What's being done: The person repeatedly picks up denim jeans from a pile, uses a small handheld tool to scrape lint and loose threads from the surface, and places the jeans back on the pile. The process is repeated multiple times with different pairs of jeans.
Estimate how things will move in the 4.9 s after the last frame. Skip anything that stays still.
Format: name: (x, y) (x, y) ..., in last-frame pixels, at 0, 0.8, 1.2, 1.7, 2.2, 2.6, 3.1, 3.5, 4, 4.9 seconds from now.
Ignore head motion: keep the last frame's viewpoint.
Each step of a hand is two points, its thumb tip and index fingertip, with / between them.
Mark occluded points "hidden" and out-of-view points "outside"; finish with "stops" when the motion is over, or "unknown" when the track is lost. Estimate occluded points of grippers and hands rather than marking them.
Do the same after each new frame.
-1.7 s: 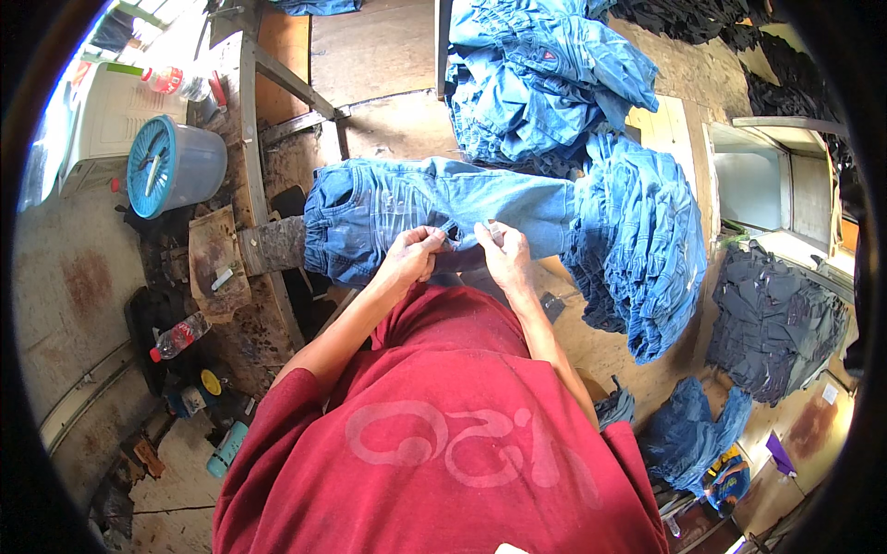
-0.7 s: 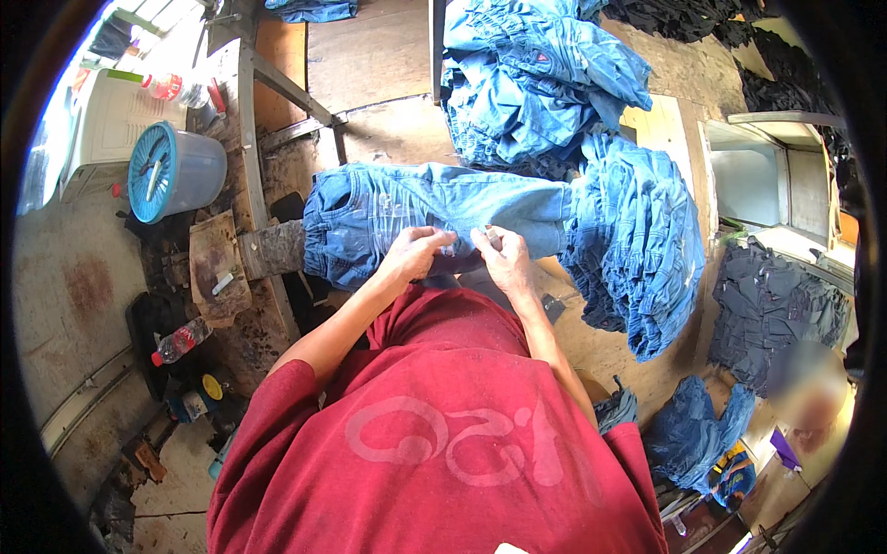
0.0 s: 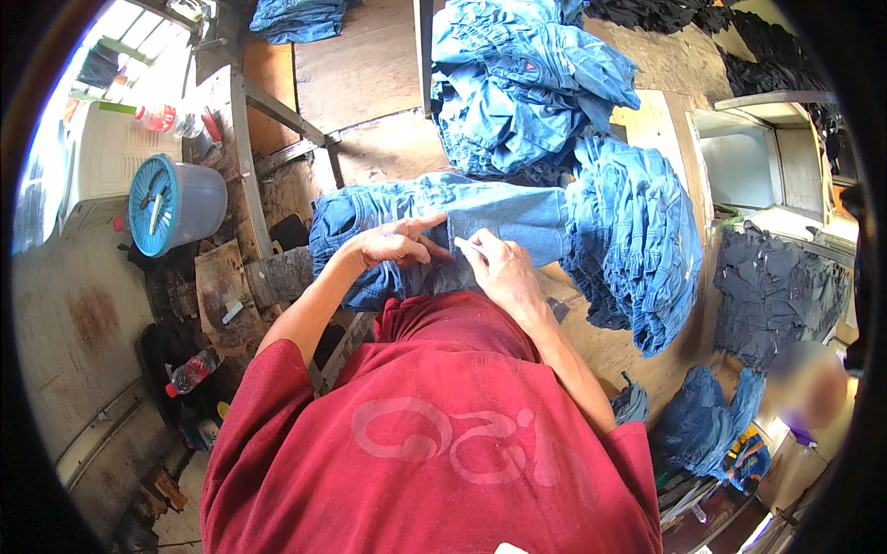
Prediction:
blue denim jeans: (441, 222) (435, 218) (435, 213) (434, 214) (436, 213) (435, 212) (438, 221) (439, 230) (439, 239) (523, 218)
small white scraping tool: (464, 245) (453, 250) (447, 248) (460, 249) (466, 232) (461, 235) (502, 208) (552, 229) (565, 248) (544, 251)
left hand: (425, 261)/(442, 216) (421, 262)/(451, 221) (419, 268)/(448, 221) (421, 266)/(453, 219) (431, 259)/(450, 218) (430, 270)/(448, 221) (440, 257)/(442, 231) (436, 246)/(432, 259) (333, 221)/(306, 211) (518, 252)/(517, 244)
right hand: (467, 245)/(474, 248) (457, 260)/(463, 263) (449, 261)/(451, 255) (452, 271)/(454, 257) (478, 241)/(474, 236) (476, 232)/(478, 233) (508, 215)/(511, 220) (552, 239)/(549, 239) (546, 246)/(562, 252) (623, 177)/(624, 185)

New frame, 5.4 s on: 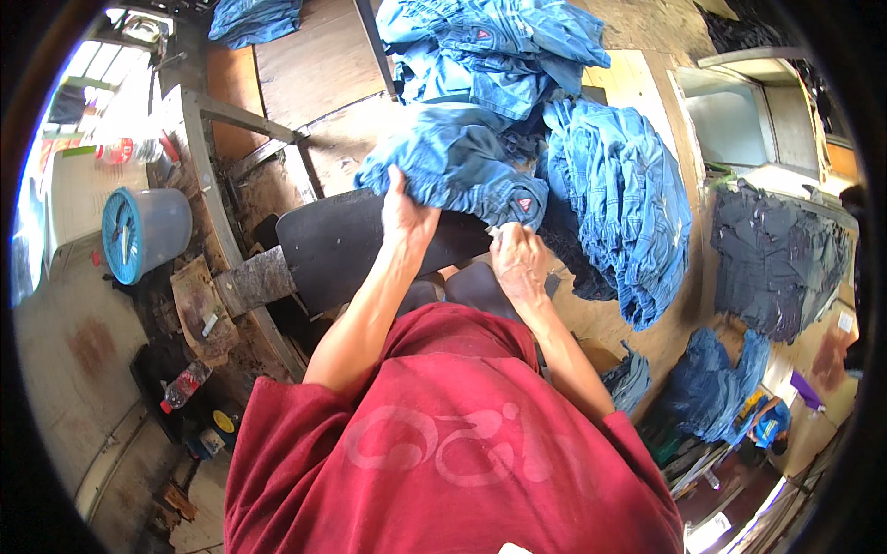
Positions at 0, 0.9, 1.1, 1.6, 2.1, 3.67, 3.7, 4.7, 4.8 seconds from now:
blue denim jeans: (450, 163) (407, 233) (408, 227) (391, 238) (396, 227) (382, 236) stops
small white scraping tool: (495, 231) hidden hidden (538, 236) (566, 265) (420, 212) (419, 210) (423, 224) (428, 243)
left hand: (391, 162)/(414, 145) (333, 322)/(337, 309) (341, 301)/(340, 271) (312, 310)/(304, 291) (381, 277)/(379, 235) (453, 140)/(443, 137) stops
right hand: (497, 236)/(505, 236) (508, 217)/(534, 212) (507, 192)/(547, 178) (511, 244)/(536, 236) (537, 261)/(551, 256) (421, 223)/(419, 210) (420, 221)/(418, 209) (427, 240)/(423, 225) (431, 257)/(428, 239)

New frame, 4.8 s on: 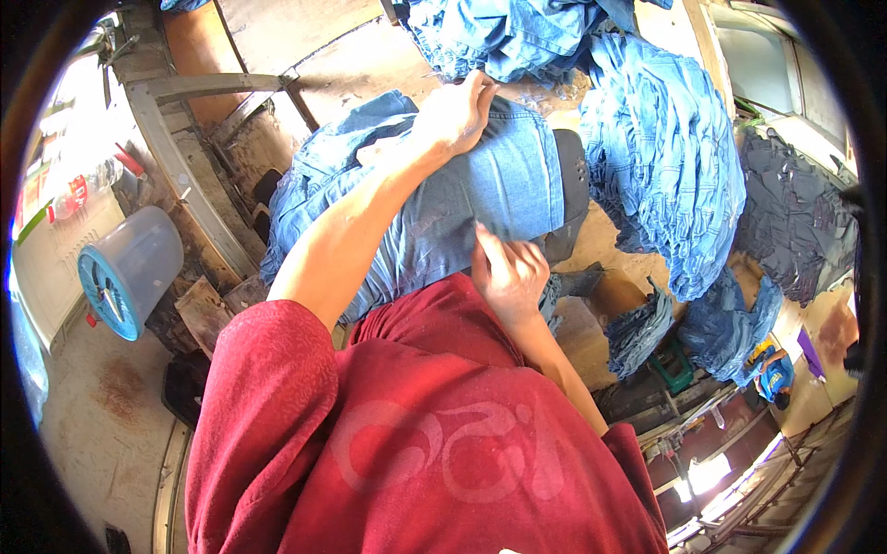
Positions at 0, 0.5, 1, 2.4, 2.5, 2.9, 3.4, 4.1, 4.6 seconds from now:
blue denim jeans: (420, 219) (422, 220) (425, 220) (425, 223) (426, 224) (427, 223) (427, 223) (429, 224) (417, 195)
small white scraping tool: (480, 229) (475, 211) (478, 215) (483, 220) (484, 222) (487, 225) (489, 224) (491, 226) (491, 218)
left hand: (494, 88)/(485, 84) (493, 88)/(484, 84) (493, 87)/(485, 83) (491, 88)/(481, 85) (491, 88)/(482, 86) (492, 88)/(482, 85) (493, 88)/(483, 84) (494, 88)/(485, 84) (444, 233)/(444, 221)
right hand: (484, 245)/(480, 225) (481, 226)/(478, 214) (483, 229)/(481, 218) (488, 233)/(486, 224) (488, 233)/(488, 226) (490, 239)/(489, 231) (491, 238)/(490, 224) (497, 239)/(496, 230) (488, 214)/(501, 211)

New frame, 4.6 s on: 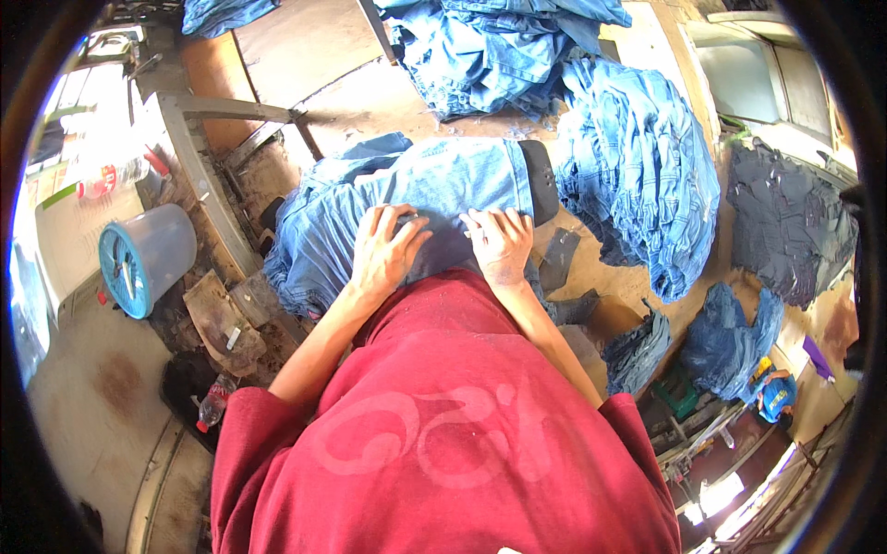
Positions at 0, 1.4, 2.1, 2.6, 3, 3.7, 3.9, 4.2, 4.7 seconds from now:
blue denim jeans: (402, 201) (400, 215) (399, 229) stops
small white scraping tool: (467, 222) (482, 205) (501, 221) (503, 223) stops
left hand: (425, 234)/(424, 222) (417, 229)/(410, 221) (473, 248)/(457, 217) (444, 232)/(450, 240) (453, 235)/(452, 243) (456, 236)/(455, 245) (445, 233)/(448, 244) (461, 242)/(455, 254) (437, 237)/(440, 245)
right hand: (465, 218)/(476, 214) (474, 204)/(471, 205) (482, 218)/(483, 217) (483, 216)/(500, 234) stops

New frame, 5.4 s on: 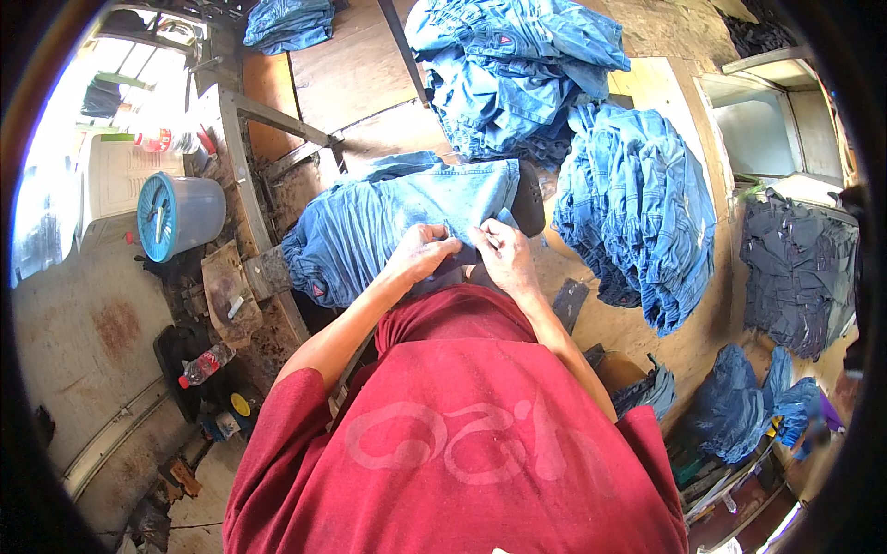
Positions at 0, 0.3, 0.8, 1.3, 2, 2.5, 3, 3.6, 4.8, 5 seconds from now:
blue denim jeans: (402, 216) (401, 217) (406, 212) (413, 217) (418, 218) (416, 222) stops
small white scraping tool: (489, 237) (490, 239) (480, 240) (499, 233) (452, 258) (480, 243) (479, 254) (499, 239) (466, 256) (458, 260)
left hand: (455, 242)/(449, 254) (451, 242)/(449, 252) (428, 272)/(443, 219) (433, 269)/(448, 210) (430, 277)/(454, 222) (453, 261)/(462, 248) (459, 246)/(461, 249) (450, 247)/(453, 255) (429, 274)/(452, 222) (426, 275)/(455, 224)
right hand: (472, 232)/(480, 244) (473, 231)/(481, 246) (484, 246)/(488, 244) (494, 232)/(501, 241) (456, 272)/(457, 260) (482, 263)/(490, 255) (467, 253)/(469, 249) (475, 249)/(478, 248) (464, 272)/(467, 269) (462, 273)/(466, 272)

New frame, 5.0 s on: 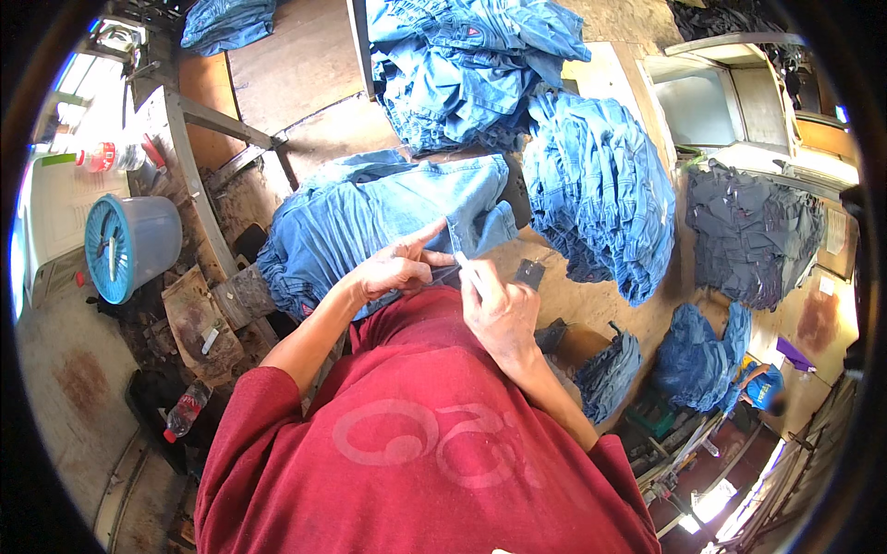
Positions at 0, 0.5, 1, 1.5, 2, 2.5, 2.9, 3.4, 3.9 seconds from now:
blue denim jeans: (385, 224) (386, 236) (419, 219) (587, 134) outside (516, 34) stops
blue denim jeans: (629, 175) (629, 175) (629, 175) (629, 175) (629, 175) (659, 183) (677, 197) (768, 121) (503, 119)
small white scraping tool: (462, 260) (538, 221) (596, 181) (757, 80) (802, 97) (752, 176) (704, 228) (760, 111) hidden
left hand: (425, 278)/(442, 222) (282, 216)/(264, 255) (327, 246)/(330, 246) (487, 84)/(491, 84) outside (371, 4)/(359, 11) (527, 92)/(519, 84) (752, 105)/(717, 110) (459, 156)/(458, 156)
right hand: (467, 273)/(472, 272) (520, 219)/(538, 217) (579, 176)/(582, 183) (744, 63)/(742, 70) (790, 79)/(789, 86) (634, 269)/(655, 236) (687, 230)/(704, 226) (714, 84)/(756, 98) (529, 204)/(536, 191)

